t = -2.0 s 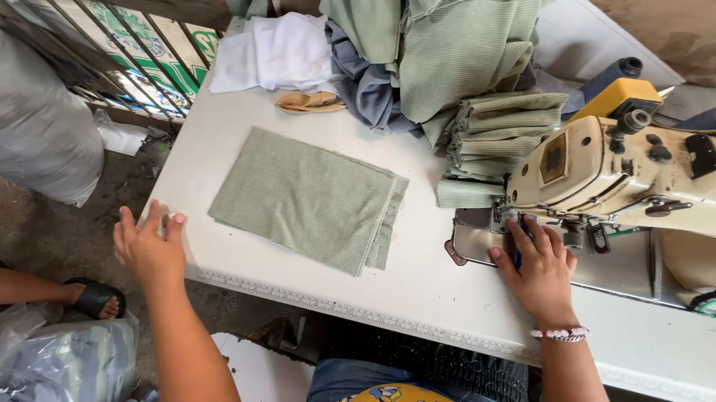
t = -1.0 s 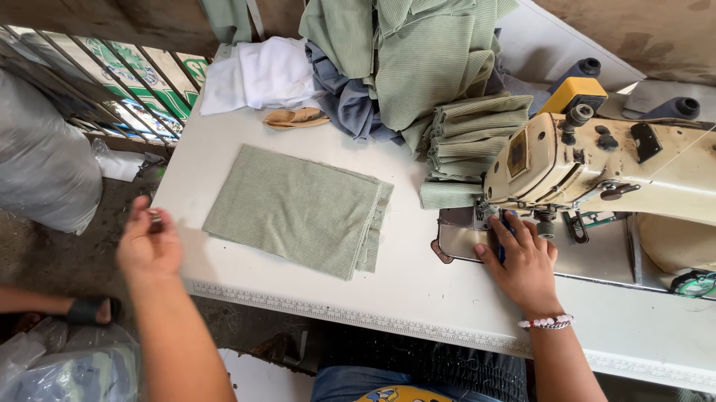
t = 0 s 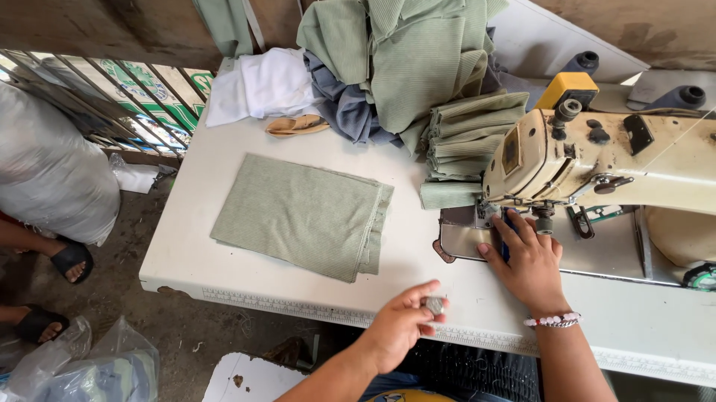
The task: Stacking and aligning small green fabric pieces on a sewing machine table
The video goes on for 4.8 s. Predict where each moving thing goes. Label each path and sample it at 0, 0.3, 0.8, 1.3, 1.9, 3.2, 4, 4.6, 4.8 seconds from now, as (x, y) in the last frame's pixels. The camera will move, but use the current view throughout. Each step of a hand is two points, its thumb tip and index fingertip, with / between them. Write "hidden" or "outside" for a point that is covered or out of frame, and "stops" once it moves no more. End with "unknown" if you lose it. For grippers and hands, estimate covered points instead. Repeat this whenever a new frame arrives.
small metal bobbin case: (433, 305) (419, 264) (519, 261) (613, 259) (612, 252) stops
green ribbed fabric piece: (296, 216) (296, 216) (296, 216) (294, 213) (298, 208) (472, 264) (467, 283) (465, 271) (458, 272)
left hand: (429, 317)/(437, 284) (409, 252)/(423, 242) (467, 286)/(470, 268) (345, 239)/(320, 225) (307, 218)/(308, 224) (433, 233)/(441, 227) (402, 293)/(415, 292) (464, 283)/(458, 265) (467, 290)/(469, 276)
right hand: (482, 249)/(495, 217) (485, 245)/(499, 218) (467, 313)/(466, 301) (599, 255)/(613, 251) (571, 282)/(582, 269) (531, 265)/(528, 252) (501, 342)/(498, 330) (468, 332)/(479, 315) (478, 301)/(480, 287)

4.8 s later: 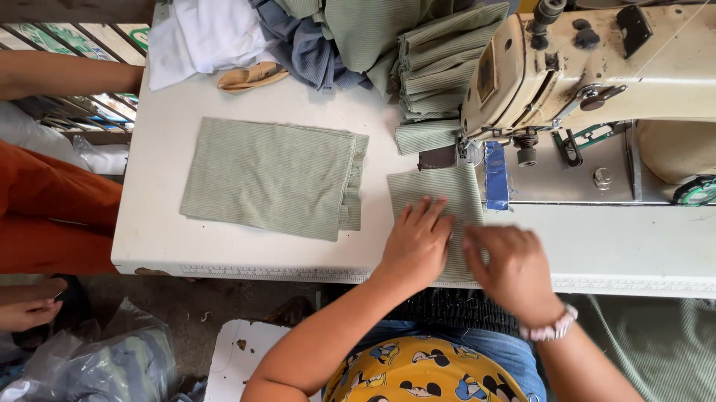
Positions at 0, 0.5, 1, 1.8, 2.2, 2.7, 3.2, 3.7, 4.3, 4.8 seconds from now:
green ribbed fabric piece: (441, 218) (455, 221) (452, 203) (457, 173) (452, 157) (440, 116) (427, 135) stops
green ribbed fabric piece: (268, 178) (268, 178) (268, 178) (268, 178) (268, 178) (268, 178) (260, 174) (265, 182) (378, 233) (470, 315)
left hand: (451, 235)/(452, 220) (469, 213)/(455, 175) (470, 195)/(459, 162) (458, 193)/(453, 154) (452, 159)/(452, 125) (452, 127)/(450, 99) (319, 169)/(318, 177) (340, 182)/(317, 177) (449, 290)/(447, 277) (400, 280)/(436, 273)
right hand: (463, 244)/(465, 231) (475, 201)/(478, 175) (478, 188)/(486, 162) (466, 224)/(475, 198) (461, 193)/(476, 165) (460, 177)/(485, 142) (474, 183)/(493, 142) (473, 228)/(495, 183) (472, 284)/(465, 273) (590, 305)/(563, 280)

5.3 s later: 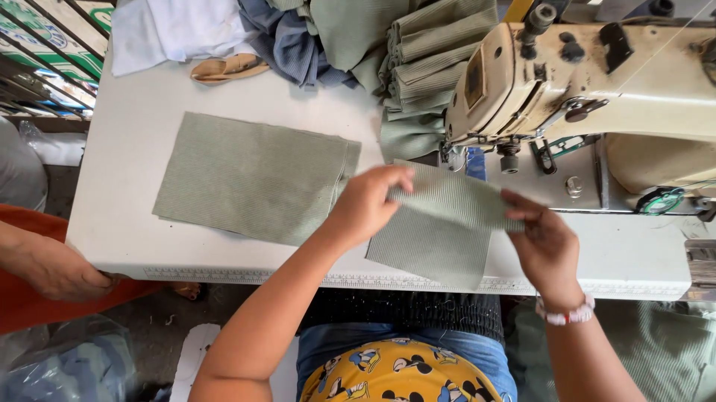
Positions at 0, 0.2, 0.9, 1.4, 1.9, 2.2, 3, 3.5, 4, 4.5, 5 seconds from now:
green ribbed fabric piece: (442, 218) (443, 230) (439, 232) (438, 232) (430, 229) (439, 233) (433, 198) (430, 185) (425, 124) (408, 141) (408, 141)
left hand: (397, 204)/(407, 194) (381, 251)/(393, 248) (372, 247)/(384, 247) (370, 248)/(382, 240) (428, 239)/(422, 222) (442, 228)/(431, 187) (440, 188)/(435, 161) (438, 194)/(432, 157) (438, 136)/(432, 114) (320, 191)/(299, 184) (316, 185)/(303, 185)
right hand: (504, 226)/(507, 218) (487, 280)/(484, 271) (474, 291)/(471, 282) (475, 287)/(480, 270) (435, 286)/(443, 269) (457, 207)/(455, 183) (460, 188)/(468, 159) (447, 227)/(455, 202) (442, 183)/(462, 149) (441, 185)/(461, 152) (441, 189)/(459, 158)

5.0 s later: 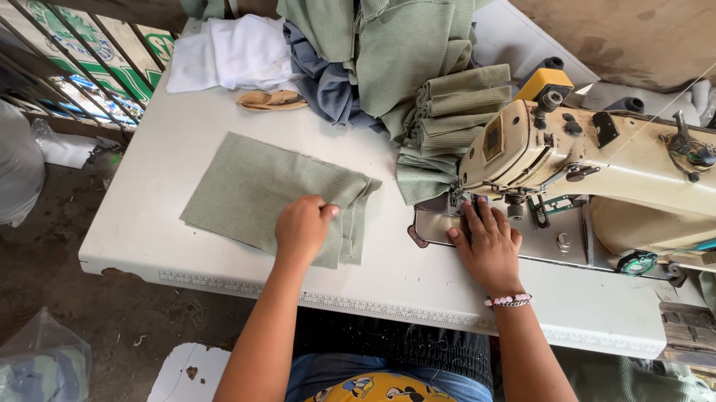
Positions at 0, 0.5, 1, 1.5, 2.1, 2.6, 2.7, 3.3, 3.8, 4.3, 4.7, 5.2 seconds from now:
green ribbed fabric piece: (276, 199) (393, 282) (480, 365) (447, 248) (441, 255) (439, 255) (440, 257) (451, 269) (445, 248) (441, 224) (445, 212) (437, 169)
left hand: (336, 211)/(323, 210) (430, 336)/(443, 322) (429, 335)/(427, 325) (405, 228)/(414, 223) (381, 276)/(395, 268) (422, 285)/(416, 262) (439, 292)/(418, 258) (452, 258)/(437, 222) (450, 239)/(449, 206) (458, 260)/(449, 224) (443, 227)/(442, 194) (449, 190)/(441, 175)
right hand: (450, 229)/(466, 204) (451, 332)/(462, 294) (570, 372)/(539, 348) (497, 267)/(496, 252) (481, 306)/(468, 295) (469, 302)/(465, 278) (457, 305)/(460, 277) (456, 242)/(455, 218) (458, 238)/(468, 211) (453, 283)/(463, 254) (451, 260)/(464, 235) (454, 231)/(474, 201)

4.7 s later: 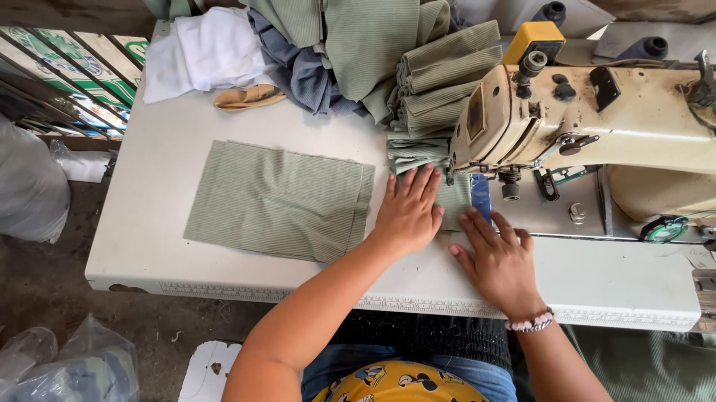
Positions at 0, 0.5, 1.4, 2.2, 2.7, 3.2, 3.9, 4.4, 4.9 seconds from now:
green ribbed fabric piece: (439, 195) (428, 149) (416, 168) stops
green ribbed fabric piece: (276, 201) (276, 201) (276, 200) (449, 315) (460, 366) (433, 242) (427, 254) (425, 254) (417, 251)
green ribbed fabric piece: hidden hidden hidden (289, 204) (289, 204) (289, 204) (289, 204) (289, 204) (276, 190)
left hand: (440, 211)/(437, 175) (444, 170)/(434, 155) (340, 225)/(329, 226) (443, 365)/(462, 357) (382, 359)/(395, 358) (398, 208)/(410, 194) (364, 269)/(372, 263) (352, 275)/(372, 260) (329, 225)/(321, 200)
right hand: (450, 246)/(462, 218) (451, 214)/(472, 180) (455, 219)/(468, 188) (474, 354)/(472, 352) (544, 378)/(527, 362) (502, 231)/(509, 224) (455, 316)/(455, 307) (449, 320)/(455, 305) (416, 264)/(415, 235)

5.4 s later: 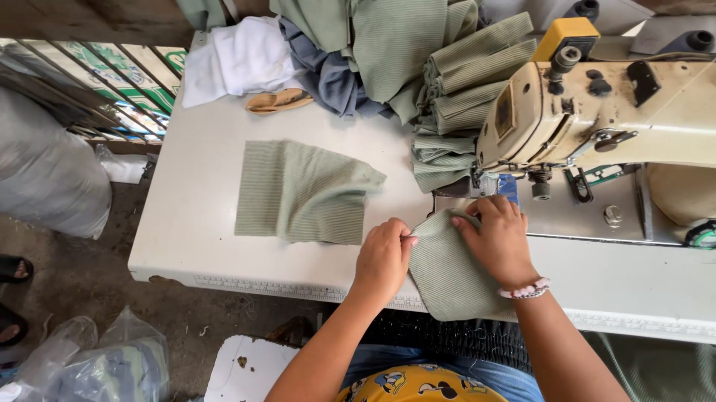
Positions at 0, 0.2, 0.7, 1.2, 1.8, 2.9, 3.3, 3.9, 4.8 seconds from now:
green ribbed fabric piece: (459, 262) (463, 261) (456, 252) (456, 240) (462, 232) stops
left hand: (413, 241)/(405, 236) (412, 232)/(402, 211) (423, 202)/(418, 176) (422, 190)/(428, 166) (479, 219)/(468, 185) (479, 219)/(469, 183) (479, 220)/(468, 184) (479, 220)/(468, 184) (439, 210)/(436, 182)
right hand: (456, 222)/(472, 215) (475, 224)/(493, 212) (502, 213)/(515, 199) (497, 198)/(509, 200) (491, 209)/(495, 192) (490, 211)/(494, 190) (489, 211)/(493, 190) (489, 211)/(493, 190) (507, 215)/(517, 188)

